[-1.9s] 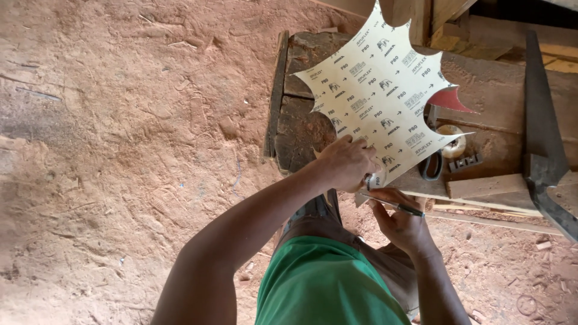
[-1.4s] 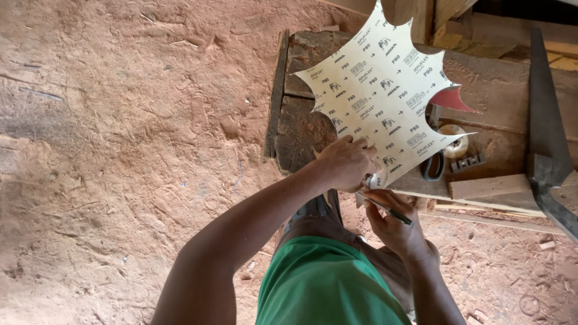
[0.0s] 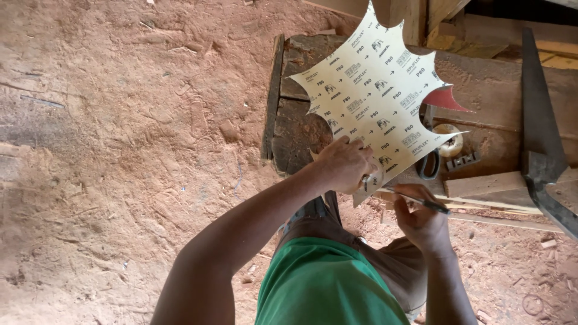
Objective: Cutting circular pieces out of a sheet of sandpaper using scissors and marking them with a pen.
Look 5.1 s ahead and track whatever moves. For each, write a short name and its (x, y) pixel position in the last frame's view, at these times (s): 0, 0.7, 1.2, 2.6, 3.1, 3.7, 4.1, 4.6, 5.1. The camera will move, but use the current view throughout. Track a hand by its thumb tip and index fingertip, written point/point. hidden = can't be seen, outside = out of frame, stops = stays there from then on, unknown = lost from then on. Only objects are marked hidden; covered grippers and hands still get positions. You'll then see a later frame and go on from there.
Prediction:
black-capped pen: (423, 201) (422, 176) (369, 175) (366, 177) (365, 180) (377, 175) (383, 175) (393, 178) (390, 191)
round sanding disc pad: (366, 180) hidden hidden hidden hidden (358, 194) (360, 190) (358, 182) (364, 179)
left hand: (358, 178)/(363, 169) (393, 220)/(366, 203) (388, 230)/(375, 228) (392, 229)/(392, 231) (388, 227)/(388, 231) (381, 226)/(371, 211) (370, 223)/(363, 204) (363, 218)/(350, 191) (350, 198)/(353, 179)
right hand: (396, 195)/(394, 192) (397, 181)/(392, 173) (361, 191)/(355, 189) (358, 194)/(351, 191) (358, 194)/(349, 192) (370, 186)/(363, 180) (377, 182)/(370, 177) (379, 187)/(372, 180) (372, 197)/(370, 190)

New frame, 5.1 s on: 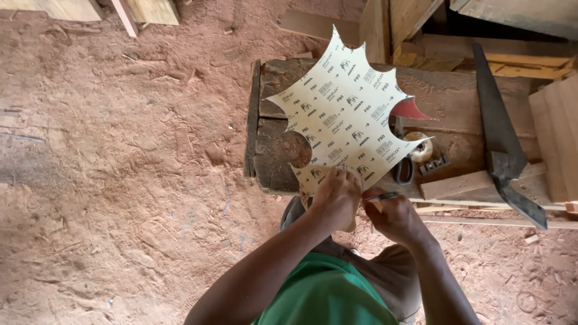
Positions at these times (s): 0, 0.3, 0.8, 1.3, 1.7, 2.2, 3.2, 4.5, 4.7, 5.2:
scalloped sandpaper sheet: (343, 116) (343, 116) (343, 116) (343, 116) (343, 116) (343, 116) (343, 116) (343, 116) (343, 116) (381, 123)
black-capped pen: (381, 197) (409, 197) (398, 206) (384, 208) (381, 208) (384, 209) (444, 221) (475, 162) stops
round sanding disc pad: (357, 188) (359, 186) (362, 183) (362, 183) (360, 182) (357, 181) (346, 174) (394, 203) (436, 171) (449, 124)
left hand: (344, 207)/(346, 188) (335, 192)/(333, 188) (355, 180)/(352, 175) (360, 173)/(354, 176) (358, 172)/(354, 176) (352, 177)/(355, 175) (342, 184)/(357, 166) (420, 222)/(426, 215) (400, 227)/(399, 222) (352, 228)/(349, 225)
right hand: (365, 204)/(362, 198) (387, 200)/(383, 192) (378, 204)/(376, 199) (366, 202)/(364, 196) (363, 201)/(360, 196) (370, 200)/(369, 199) (426, 209)/(435, 201) (425, 208)/(411, 195) (465, 187)/(488, 166) (485, 145)/(492, 138)

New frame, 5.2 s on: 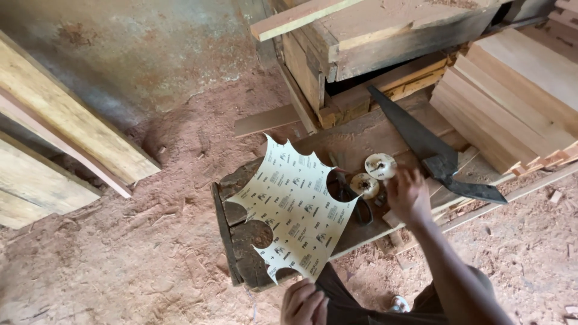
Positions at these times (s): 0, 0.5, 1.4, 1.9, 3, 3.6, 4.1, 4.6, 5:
scalloped sandpaper sheet: (293, 204) (286, 208) (295, 206) (294, 211) (287, 199) (284, 196) (282, 197) (283, 197) (286, 192)
black-handled scissors: (358, 200) (347, 193) (373, 275) (371, 283) (359, 270) (356, 275) stops
left hand: (326, 300)/(322, 298) (299, 269)/(291, 279) (305, 264)/(299, 251) (323, 265)/(322, 272) (337, 250)/(349, 263) (344, 257)/(346, 249) (348, 260)/(343, 245) (345, 261)/(341, 249) (343, 261)/(339, 247)
right hand: (391, 176)/(392, 168) (358, 224)/(352, 209) (392, 286)/(377, 275) (376, 308)/(362, 284) (359, 298)/(350, 272) (350, 303)/(345, 284) (349, 301)/(348, 271) (353, 306)/(351, 274) (351, 307)/(350, 273)

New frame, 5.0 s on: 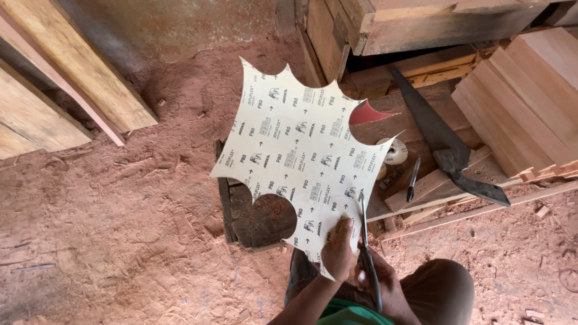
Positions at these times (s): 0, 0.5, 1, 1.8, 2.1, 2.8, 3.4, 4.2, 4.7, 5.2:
scalloped sandpaper sheet: (303, 155) (310, 154) (313, 156) (314, 152) (320, 150) (332, 143) (337, 138) (339, 142) (351, 144) (356, 144)
right hand: (355, 276)/(357, 245) (363, 272)/(356, 252) (364, 272)/(355, 252) (358, 271)/(357, 261) (357, 271)/(355, 258) (359, 270)/(357, 243) (359, 275)/(355, 256) (365, 276)/(356, 253) (366, 271)/(358, 258) (359, 274)/(359, 265)

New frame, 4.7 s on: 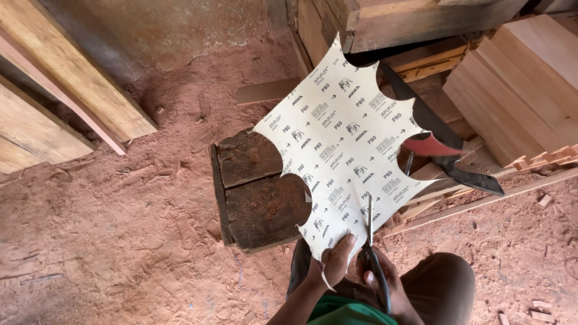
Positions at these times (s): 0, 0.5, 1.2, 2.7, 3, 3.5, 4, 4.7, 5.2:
scalloped sandpaper sheet: (345, 149) (350, 149) (361, 141) (370, 151) (366, 151) (359, 148) (382, 160) stops
left hand: (348, 241)/(344, 222) (346, 243)/(348, 229) (342, 243)/(348, 239) (334, 244)/(341, 240) (331, 242)/(338, 241) (330, 234)/(335, 230) (337, 243)/(341, 217) (337, 245)/(342, 226) (334, 245)/(342, 236)
right hand: (364, 275)/(357, 263) (358, 278)/(358, 269) (359, 281)/(356, 270) (358, 286)/(351, 259) (359, 286)/(352, 255) (370, 283)/(365, 247) (375, 287)/(359, 247) (362, 277)/(360, 254) (364, 283)/(358, 270)

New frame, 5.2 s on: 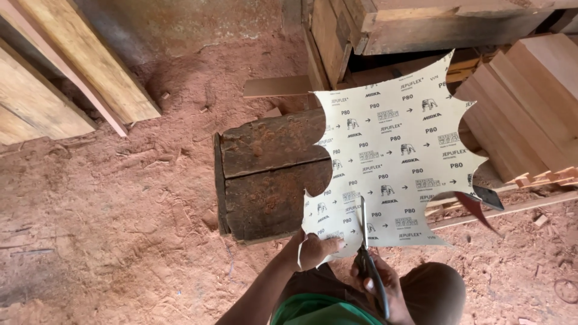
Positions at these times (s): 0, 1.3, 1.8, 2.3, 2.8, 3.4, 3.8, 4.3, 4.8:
scalloped sandpaper sheet: (390, 161) (395, 168) (394, 170) (392, 169) (403, 146) (379, 139) (409, 150) (450, 162) (453, 167)
black-handled scissors: (365, 250) (364, 255) (363, 255) (364, 251) (367, 228) (352, 219) (363, 225) (372, 224) (372, 225)
left hand: (335, 244)/(344, 235) (329, 251)/(335, 247) (324, 252)/(337, 233) (324, 249)/(331, 239) (330, 249)/(319, 196) (323, 195)/(319, 184) (338, 196)/(344, 196) (347, 208)/(343, 194) (348, 210)/(347, 206)
right hand: (364, 284)/(358, 270) (370, 286)/(356, 270) (367, 288)/(359, 278) (373, 284)/(356, 260) (370, 260)/(358, 251) (357, 257)/(360, 221) (366, 256)/(358, 219) (371, 256)/(357, 219) (372, 256)/(356, 239)

